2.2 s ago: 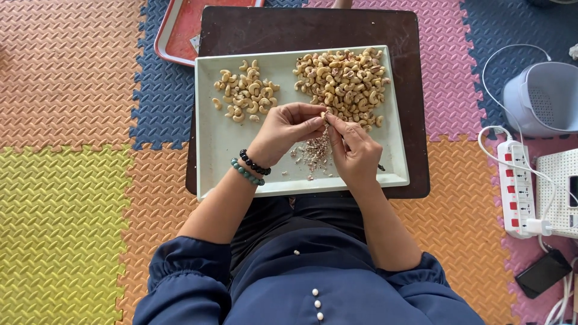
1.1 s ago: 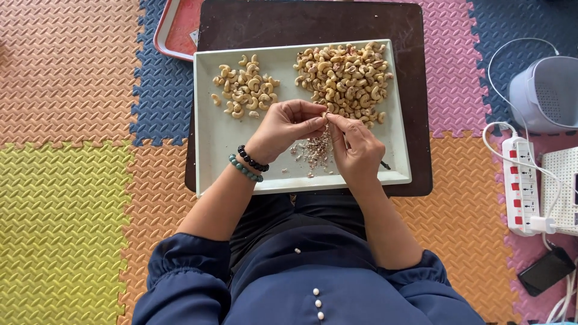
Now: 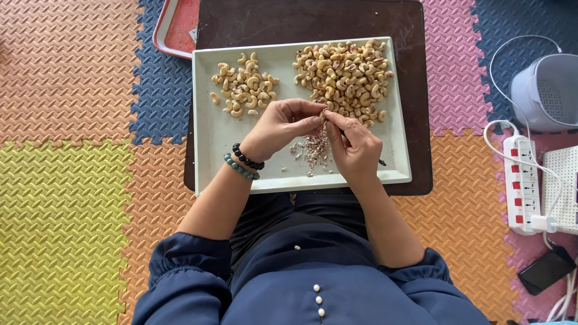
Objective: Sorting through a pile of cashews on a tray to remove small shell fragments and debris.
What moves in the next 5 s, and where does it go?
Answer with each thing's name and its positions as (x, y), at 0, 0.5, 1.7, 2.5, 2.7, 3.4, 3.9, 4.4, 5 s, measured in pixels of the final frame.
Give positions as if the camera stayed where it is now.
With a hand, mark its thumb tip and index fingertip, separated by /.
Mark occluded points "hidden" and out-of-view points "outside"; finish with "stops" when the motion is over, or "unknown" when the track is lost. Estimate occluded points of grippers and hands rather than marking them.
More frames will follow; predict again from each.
left hand: (318, 120)/(322, 108) (314, 117)/(320, 107) (312, 111)/(322, 104) (318, 119)/(324, 111) (319, 117)/(326, 106) (270, 82)/(280, 70) (288, 88)/(296, 83) (320, 109)/(323, 98) (316, 113)/(316, 103)
right hand: (328, 122)/(325, 116) (329, 124)/(326, 115) (333, 122)/(332, 112) (331, 120)/(327, 113) (337, 119)/(334, 111) (339, 119)/(335, 112) (337, 121)/(333, 113) (341, 121)/(342, 111) (328, 125)/(325, 113)

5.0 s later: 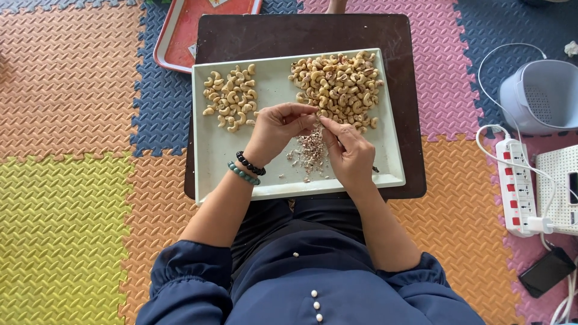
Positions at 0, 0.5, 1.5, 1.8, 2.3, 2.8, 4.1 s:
left hand: (311, 118)/(312, 109) (308, 114)/(313, 112) (315, 121)/(315, 113) (318, 130)/(316, 112) (319, 134)/(316, 115) (317, 127)/(317, 116) (312, 120)/(319, 111)

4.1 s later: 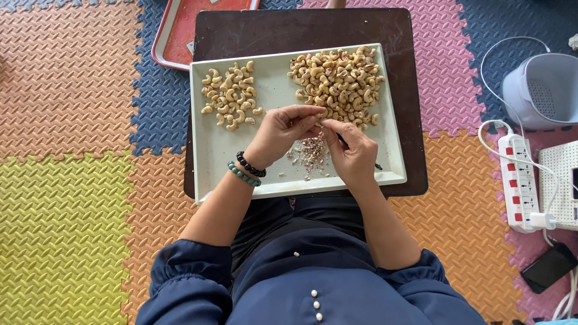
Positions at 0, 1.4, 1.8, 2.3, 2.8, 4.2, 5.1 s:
left hand: (312, 119)/(319, 109) (318, 120)/(320, 115) (324, 127)/(320, 117) (318, 117)/(319, 107) (319, 125)/(323, 115) (324, 131)/(322, 119) (325, 131)/(323, 118)
right hand: (325, 127)/(322, 122) (329, 124)/(327, 113) (328, 126)/(327, 115) (331, 128)/(334, 111) (326, 131)/(330, 115) (330, 127)/(325, 119) (330, 128)/(328, 122)

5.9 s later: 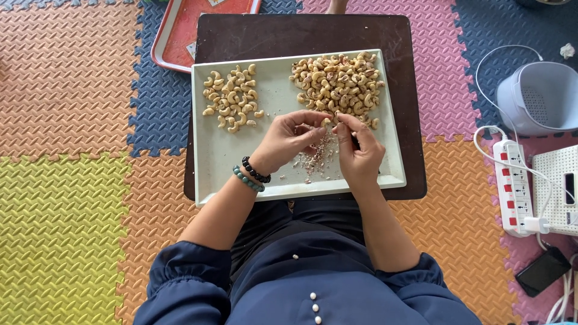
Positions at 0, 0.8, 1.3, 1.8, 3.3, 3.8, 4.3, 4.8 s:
small black-handled knife: (355, 143) (350, 145) (349, 146) (354, 145) (343, 145) stops
left hand: (327, 131)/(325, 119) (321, 125)/(322, 113) (321, 126)/(321, 115) (259, 89)/(255, 72) (320, 132)/(320, 118) (320, 132)/(318, 118) stops
right hand: (339, 123)/(337, 117) (332, 128)/(331, 119) (329, 129)/(327, 120) (338, 126)/(335, 120) (323, 133)/(325, 121) (325, 128)/(321, 118) (320, 132)/(322, 120) (322, 128)/(319, 123)

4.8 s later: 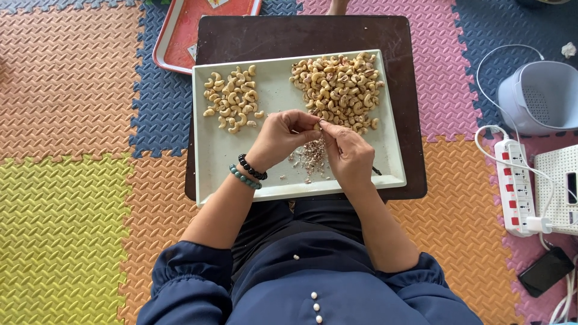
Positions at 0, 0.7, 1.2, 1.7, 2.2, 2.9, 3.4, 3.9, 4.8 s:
left hand: (321, 138)/(318, 121) (321, 133)/(318, 119) (319, 125)/(320, 113) (319, 127)/(319, 116) (320, 127)/(317, 119) (319, 127)/(321, 113) (317, 122)/(320, 117) (317, 125)/(320, 114) (319, 131)/(319, 118)
right hand: (322, 130)/(319, 125) (324, 128)/(320, 121) (323, 130)/(326, 116) (322, 131)/(324, 118) (322, 129)/(321, 119) (328, 129)/(327, 114) stops

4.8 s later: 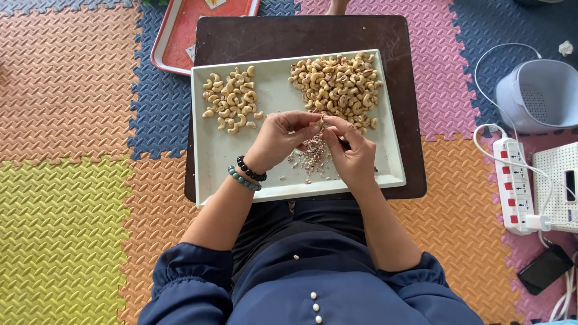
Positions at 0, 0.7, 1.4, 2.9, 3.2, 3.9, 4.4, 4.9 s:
left hand: (318, 130)/(319, 118) (317, 126)/(316, 122) (315, 117)/(317, 114) (296, 101)/(304, 101) (296, 103)/(302, 102) (308, 120)/(314, 110) (312, 122)/(317, 111) (317, 131)/(318, 113)
right hand: (325, 131)/(325, 118) (325, 129)/(321, 120) (324, 129)/(323, 118) (334, 125)/(329, 117) (335, 125)/(330, 117) (323, 129)/(321, 119) stops

